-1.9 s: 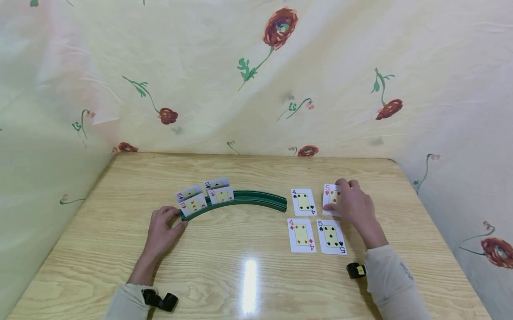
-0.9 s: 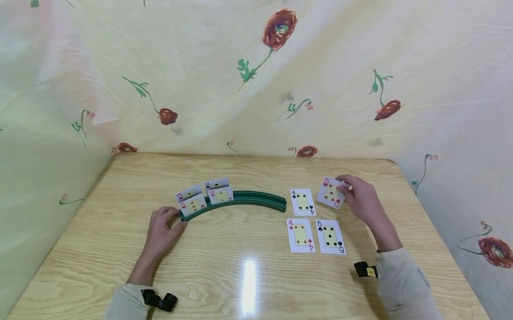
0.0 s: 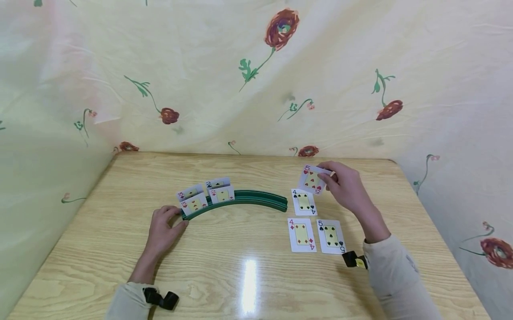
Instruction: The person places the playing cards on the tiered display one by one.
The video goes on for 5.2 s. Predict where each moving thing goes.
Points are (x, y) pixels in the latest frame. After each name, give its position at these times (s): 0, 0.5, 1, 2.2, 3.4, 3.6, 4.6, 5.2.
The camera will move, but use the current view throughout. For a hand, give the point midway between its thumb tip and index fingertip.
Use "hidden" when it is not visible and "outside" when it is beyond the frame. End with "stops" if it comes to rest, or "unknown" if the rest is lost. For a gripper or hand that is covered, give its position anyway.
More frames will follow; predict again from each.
five of hearts card: (314, 180) (296, 175) (278, 176) (251, 181) (248, 185) stops
right hand: (327, 172) (307, 168) (289, 168) (258, 173) (257, 178) (262, 177) (322, 188) (337, 221)

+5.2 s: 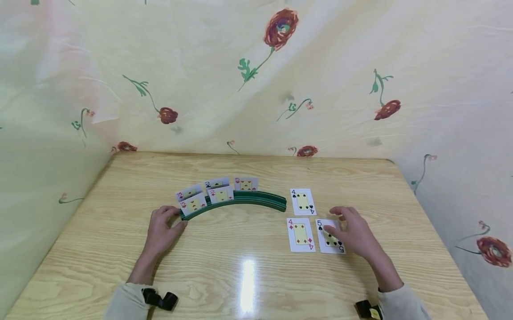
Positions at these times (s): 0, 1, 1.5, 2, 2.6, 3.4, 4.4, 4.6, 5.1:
five of spades card: (330, 236) (330, 236) (330, 235) (331, 236) (333, 235) (334, 235) (316, 210) (311, 204) (298, 198)
right hand: (336, 220) (329, 239) (330, 239) (330, 239) (337, 234) (347, 225) (331, 203) (326, 198) (314, 192)

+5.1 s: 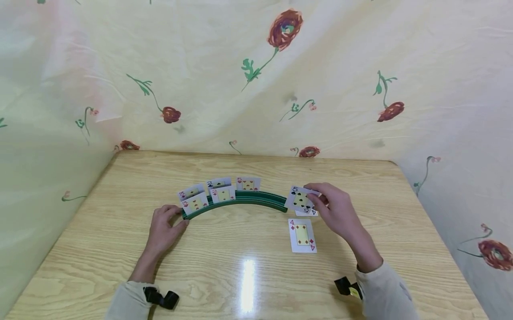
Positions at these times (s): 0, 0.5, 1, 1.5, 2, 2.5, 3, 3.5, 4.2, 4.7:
five of spades card: (301, 199) (285, 193) (271, 191) (259, 191) (255, 192) stops
right hand: (316, 193) (299, 187) (283, 183) (270, 185) (264, 186) (262, 187) (262, 189) (272, 184) (313, 180) (316, 194)

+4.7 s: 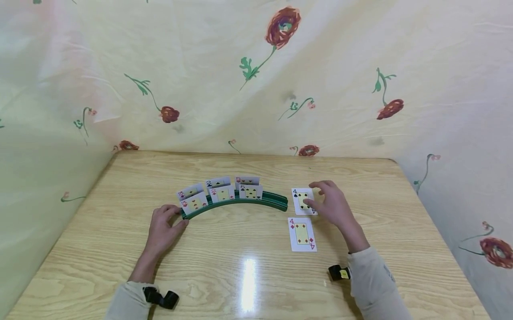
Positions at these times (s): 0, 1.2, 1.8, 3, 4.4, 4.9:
four of spades card: (304, 201) (303, 201) (303, 200) (307, 197) (309, 184) (293, 180)
right hand: (316, 193) (308, 205) (308, 204) (313, 196) (324, 177) (306, 172)

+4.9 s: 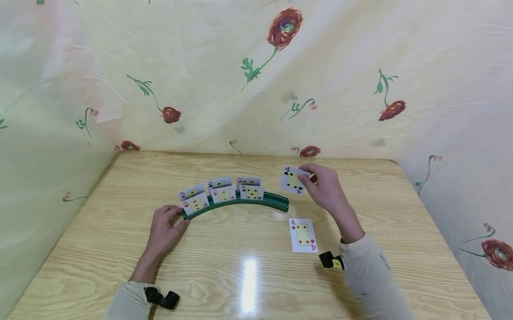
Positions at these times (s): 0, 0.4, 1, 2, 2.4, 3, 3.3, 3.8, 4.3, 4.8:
four of spades card: (294, 180) (284, 183) (280, 185) (277, 189) stops
right hand: (307, 173) (296, 176) (291, 179) (295, 185) (307, 194) (311, 225) (313, 233) (309, 240) stops

